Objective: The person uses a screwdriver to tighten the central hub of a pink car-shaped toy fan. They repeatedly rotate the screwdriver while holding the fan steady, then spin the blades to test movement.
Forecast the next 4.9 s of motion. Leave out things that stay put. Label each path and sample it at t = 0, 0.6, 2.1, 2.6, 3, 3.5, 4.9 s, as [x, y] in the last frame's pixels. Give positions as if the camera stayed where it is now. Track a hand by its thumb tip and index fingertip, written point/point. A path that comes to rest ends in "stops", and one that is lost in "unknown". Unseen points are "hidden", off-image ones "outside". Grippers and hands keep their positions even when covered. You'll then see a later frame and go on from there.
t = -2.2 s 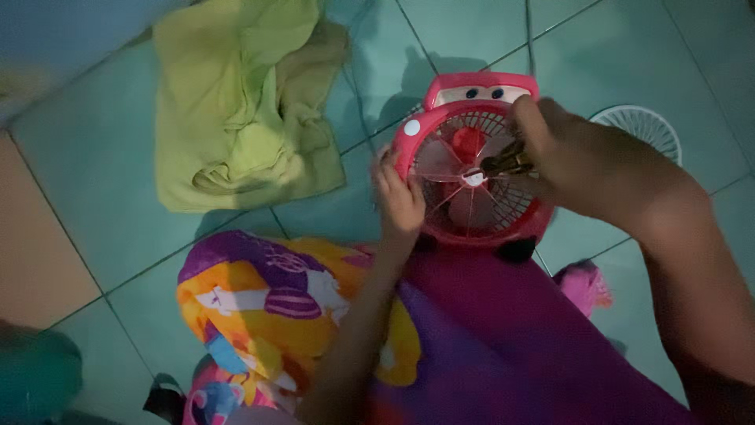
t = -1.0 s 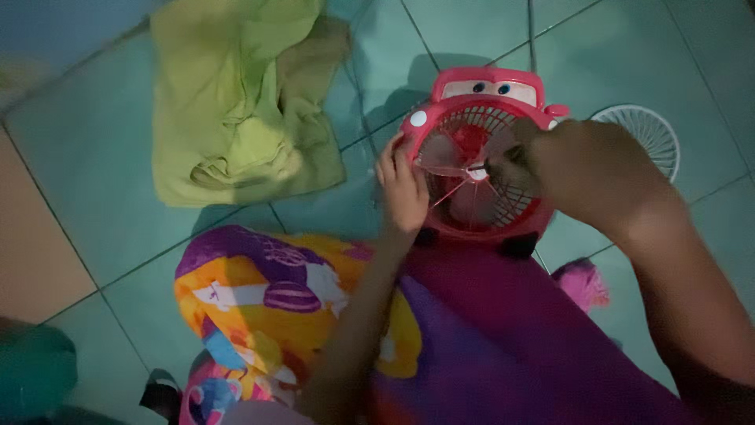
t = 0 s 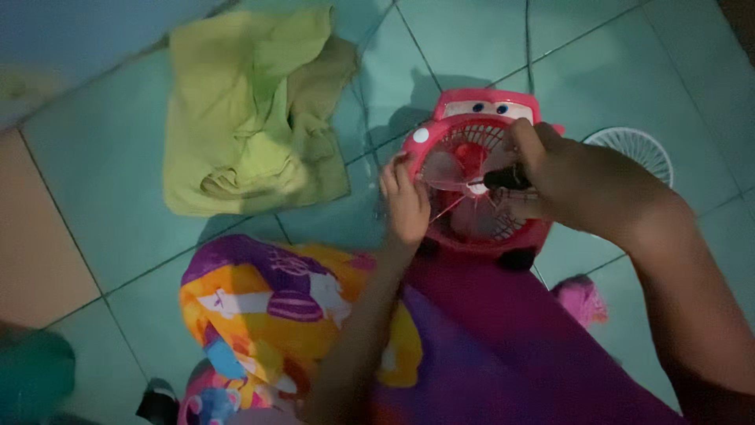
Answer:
right hand: [507, 208]/[526, 148] [504, 178]/[533, 158] [508, 187]/[523, 134] [504, 177]/[558, 191] [507, 199]/[503, 155] [502, 192]/[531, 150] [511, 176]/[550, 157]

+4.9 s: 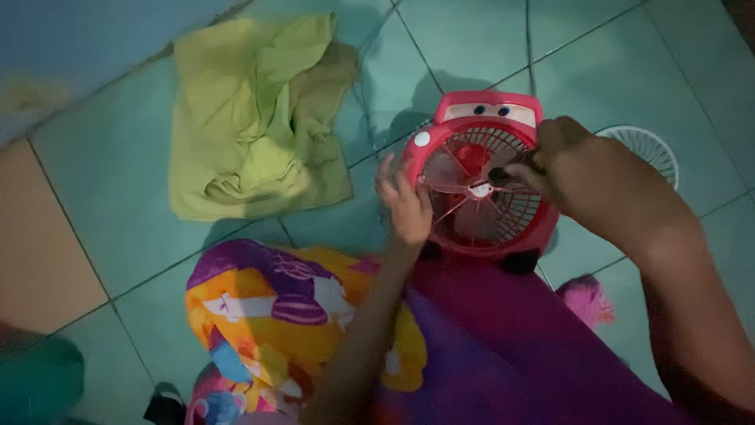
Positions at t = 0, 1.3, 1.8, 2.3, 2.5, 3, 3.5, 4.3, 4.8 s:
black and yellow screwdriver: [514, 168] [515, 177] [509, 175] [505, 177] [510, 182] [496, 176] [510, 180] [516, 180] [506, 174]
right hand: [516, 176]/[554, 157] [520, 162]/[568, 176] [515, 186]/[540, 158] [526, 169]/[506, 158] [527, 182]/[535, 145] [493, 183]/[509, 160] [516, 185]/[517, 151] [512, 190]/[524, 150] [501, 190]/[533, 141]

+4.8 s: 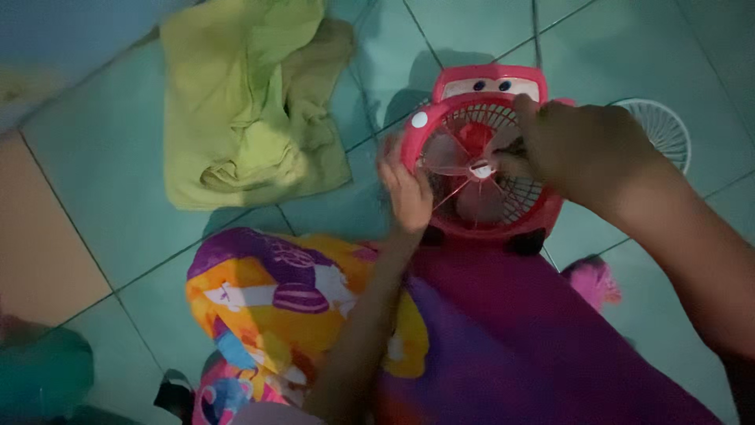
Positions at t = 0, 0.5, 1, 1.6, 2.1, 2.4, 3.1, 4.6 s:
black and yellow screwdriver: [513, 151] [506, 153] [512, 149] [512, 148] [514, 154] [517, 139] [506, 147] [496, 154]
right hand: [508, 168]/[543, 115] [505, 163]/[542, 146] [515, 158]/[533, 120] [514, 162]/[542, 145] [514, 175]/[530, 116] [498, 132]/[551, 133] [497, 156]/[499, 122] [478, 170]/[500, 134]

